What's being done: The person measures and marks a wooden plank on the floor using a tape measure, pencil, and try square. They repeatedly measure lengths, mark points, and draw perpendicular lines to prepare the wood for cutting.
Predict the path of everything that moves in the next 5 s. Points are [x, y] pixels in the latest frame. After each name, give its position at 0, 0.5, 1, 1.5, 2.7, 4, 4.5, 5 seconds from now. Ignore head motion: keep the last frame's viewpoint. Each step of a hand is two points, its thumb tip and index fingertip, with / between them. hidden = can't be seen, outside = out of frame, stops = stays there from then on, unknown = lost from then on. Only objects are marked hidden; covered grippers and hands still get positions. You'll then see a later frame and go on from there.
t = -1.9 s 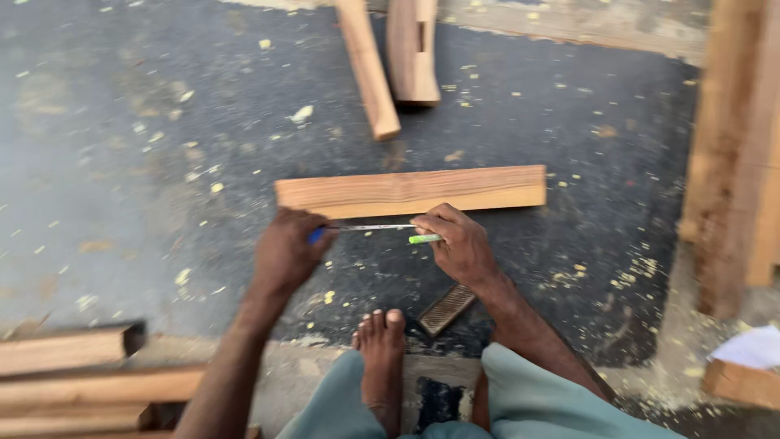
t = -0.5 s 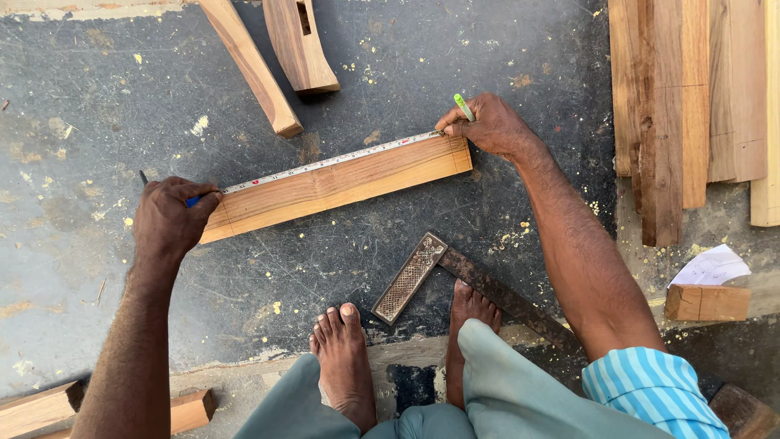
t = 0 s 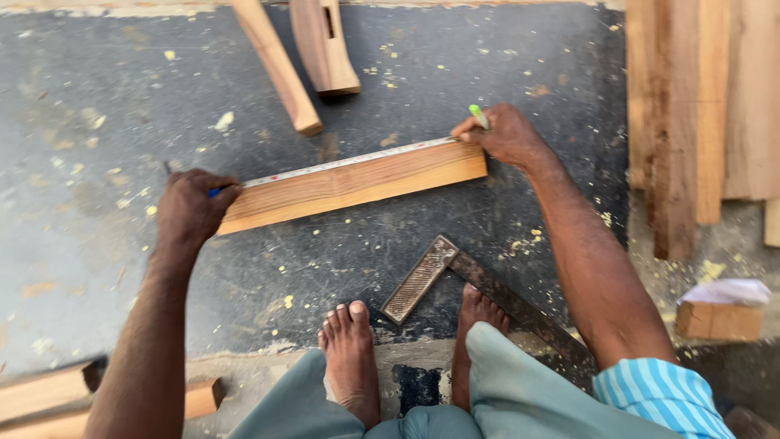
blue tape measure: [213, 193] [210, 176] [215, 172] [213, 182] [200, 205] [219, 197] [228, 191] [230, 188]
green pen: [479, 117] [497, 103] [499, 101] [487, 112] [401, 207] [398, 194] [317, 189] [322, 186]
left hand: [242, 187]/[238, 179] [242, 166]/[241, 159] [245, 162]/[242, 160] [238, 173]/[236, 167] [222, 200]/[216, 191] [243, 184]/[237, 176] [258, 185]/[254, 181] [263, 183]/[259, 179]
right hand: [463, 137]/[457, 131] [470, 123]/[464, 118] [471, 122]/[467, 117] [465, 130]/[458, 124] [400, 205]/[401, 186] [390, 187]/[373, 203] [292, 192]/[286, 181] [296, 188]/[293, 178]

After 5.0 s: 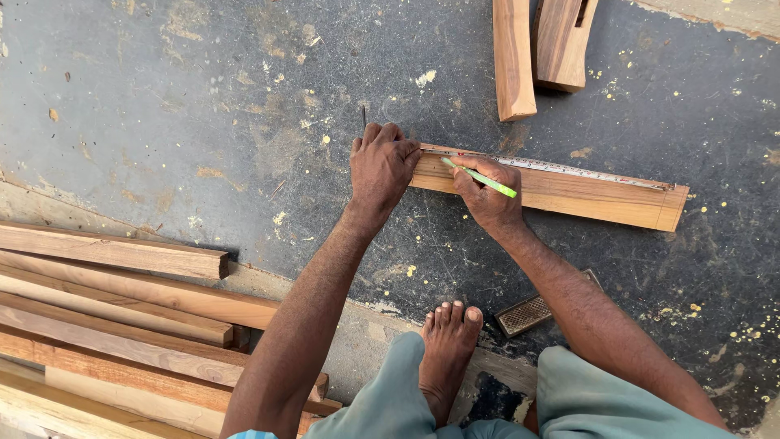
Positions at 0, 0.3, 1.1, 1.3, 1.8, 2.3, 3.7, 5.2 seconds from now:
blue tape measure: [400, 149] [400, 150] [401, 149] [401, 148] [399, 148] [401, 148] [333, 294] [333, 294]
green pen: [480, 177] [482, 178] [479, 174] [479, 173] [482, 178] [479, 174] [430, 249] [450, 238]
metal try square: [541, 307] [541, 307] [541, 307] [541, 307] [541, 307] [541, 307] [541, 307] [441, 167]
left hand: [421, 152]/[416, 147] [421, 151]/[416, 146] [422, 149]/[417, 145] [423, 149]/[418, 145] [422, 149]/[417, 145] [422, 150]/[417, 145] [444, 261]/[455, 255] [458, 242]/[429, 207]
right hand: [456, 171]/[454, 159] [456, 173]/[453, 160] [451, 164]/[450, 153] [450, 165]/[450, 153] [454, 168]/[451, 158] [450, 165]/[450, 152] [446, 277]/[451, 265] [527, 180]/[542, 122]

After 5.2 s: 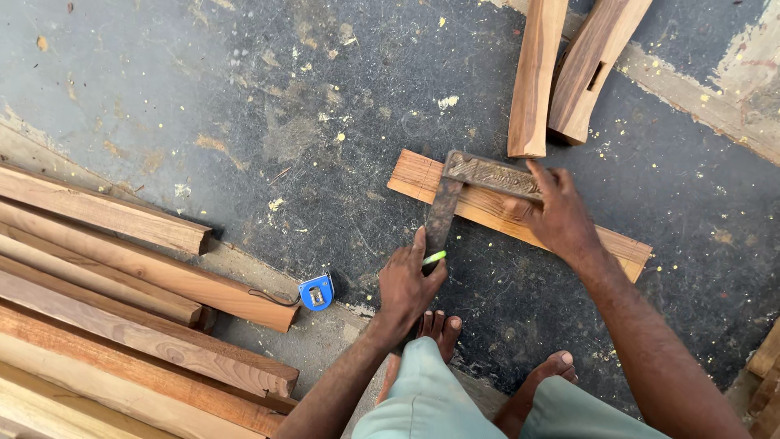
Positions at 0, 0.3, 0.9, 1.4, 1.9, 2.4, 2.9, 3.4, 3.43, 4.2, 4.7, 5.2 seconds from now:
flat wooden plank: [514, 216] [514, 221] [493, 233] [497, 242] [497, 242] [497, 242] [497, 242] [497, 242] [497, 242] [497, 242] [499, 251] [618, 250]
green pen: [433, 259] [432, 254] [414, 217] [423, 229] [421, 229] [395, 194] [405, 225] [413, 211] [408, 218] [427, 279] [578, 331] [523, 285]
metal try square: [450, 191] [451, 194] [449, 197] [453, 202] [453, 203] [448, 206] [444, 207] [444, 207] [444, 208] [454, 293] stops
left hand: [439, 264]/[418, 226] [439, 254]/[419, 224] [424, 215]/[418, 219] [428, 228]/[427, 226] [427, 228]/[427, 229] [406, 181]/[412, 177] [420, 223]/[424, 207] [431, 213]/[432, 195] [424, 219]/[425, 204] [451, 268]/[452, 256] [393, 225]/[404, 167] [447, 263]/[435, 228]
right hand: [511, 218]/[532, 168] [496, 210]/[515, 166] [468, 253]/[490, 194] [469, 255]/[497, 200] [470, 256]/[495, 202] [467, 258]/[492, 202] [464, 260]/[487, 205] [464, 258]/[488, 204] [463, 259]/[487, 205] [475, 335]/[492, 308] [546, 306]/[541, 294] [506, 265]/[510, 249]

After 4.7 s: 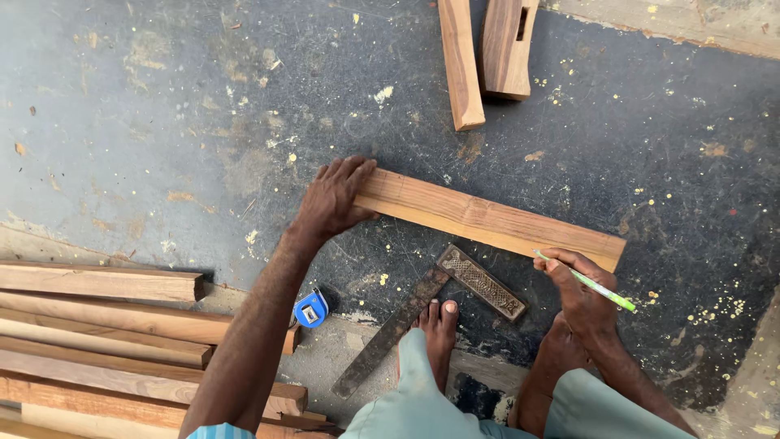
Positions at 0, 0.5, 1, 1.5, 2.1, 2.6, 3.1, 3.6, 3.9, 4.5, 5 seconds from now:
flat wooden plank: [485, 219] [595, 189] stops
blue tape measure: [311, 310] [311, 310] [311, 310] [323, 317] [415, 230] [427, 210] [430, 212] [431, 210] [432, 211] [433, 210] [354, 231]
green pen: [586, 282] [516, 248] [516, 255] [486, 294] [588, 193] [582, 172] [606, 163] [525, 212] [524, 208] [525, 207] [500, 234]
left hand: [378, 221]/[373, 161] [437, 245]/[417, 213] [350, 321]/[323, 289] [330, 317]/[322, 287] [417, 229]/[418, 215] [439, 205]/[429, 200] [439, 204]/[432, 200] [444, 202]/[437, 198] [445, 202]/[438, 198] [445, 201]/[437, 199] [366, 217]/[349, 202]
right hand: [547, 263]/[541, 252] [493, 233]/[494, 215] [493, 241]/[492, 229] [465, 286]/[454, 280] [566, 196]/[572, 186] [564, 177]/[568, 172] [578, 169]/[588, 167] [498, 212]/[495, 199] [497, 208]/[495, 198] [499, 208]/[495, 198] [493, 247]/[490, 250]

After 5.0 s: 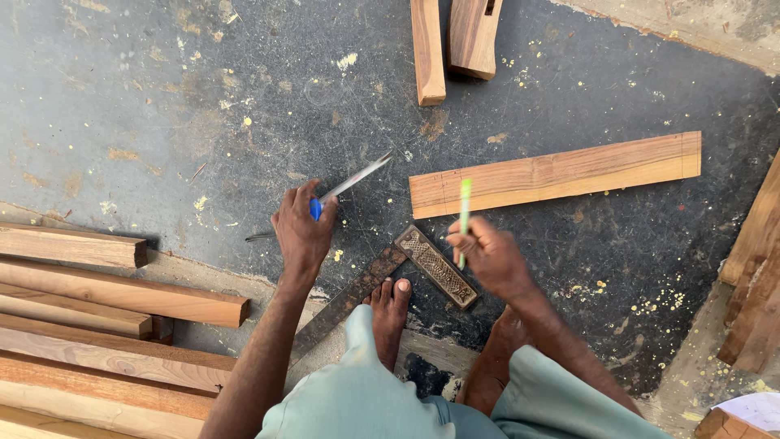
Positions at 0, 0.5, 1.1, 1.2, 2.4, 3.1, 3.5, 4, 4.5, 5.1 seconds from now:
flat wooden plank: [556, 174] [556, 174] [476, 201] [472, 202] [455, 222] [455, 222] [455, 222] [455, 222] [450, 233] [462, 169]
blue tape measure: [314, 209] [278, 237] stops
green pen: [464, 221] [416, 196] [359, 196] [356, 192] [273, 211] [337, 230] [336, 221] [377, 282] [193, 284] [313, 259]
metal try square: [394, 255] [417, 249] [422, 169] [410, 174] [378, 189] [379, 188] [376, 186] [422, 210] [203, 165] [349, 175]
left hand: [330, 196]/[314, 179] [424, 219]/[409, 177] [357, 208]/[367, 158] [353, 205]/[364, 156] [283, 191]/[298, 187] [351, 219]/[355, 206] [349, 216]/[353, 202] [395, 263]/[383, 274] [211, 250]/[227, 269] [328, 235]/[336, 257]
right hand: [455, 233]/[453, 236] [431, 282]/[449, 247] [474, 180]/[463, 131] [456, 190]/[442, 145] [411, 237]/[416, 175] [413, 235]/[415, 175] [409, 235]/[412, 175] [469, 235]/[496, 181] [469, 270]/[488, 234] [478, 202]/[508, 154]

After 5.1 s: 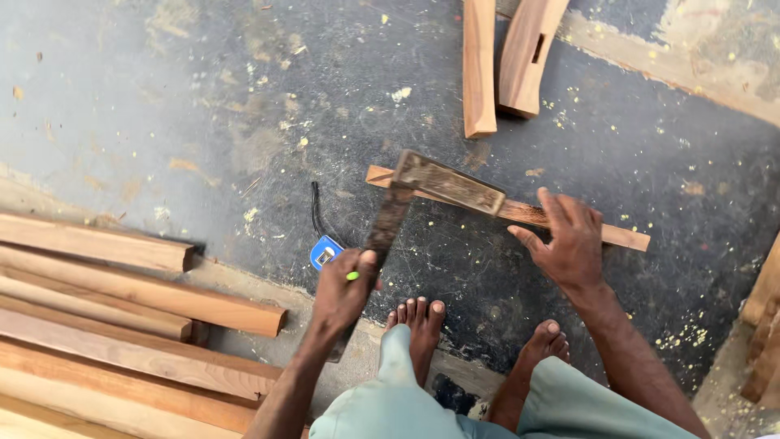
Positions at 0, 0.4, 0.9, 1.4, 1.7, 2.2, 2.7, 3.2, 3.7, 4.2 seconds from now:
green pen: [352, 276] [413, 235] [399, 247] [364, 221] [411, 186] [410, 176] [357, 209] [352, 208] [371, 199] [382, 216]
metal try square: [399, 199] [449, 177] [442, 183] [445, 179] [445, 178] [446, 178] [447, 179] [435, 175] stops
left hand: [369, 254]/[372, 275] [429, 223]/[436, 247] [403, 226]/[403, 241] [368, 210]/[370, 202] [422, 182]/[421, 165] [422, 174]/[423, 159] [366, 204]/[364, 192] [361, 204]/[360, 193] [380, 196]/[378, 183] [394, 205]/[393, 204]
right hand: [512, 231]/[542, 189] [475, 178]/[471, 144] [458, 197]/[454, 154] [460, 192]/[457, 150] [459, 192]/[454, 150] [459, 193]/[456, 149] [463, 194]/[461, 149] [451, 187]/[445, 144] stops

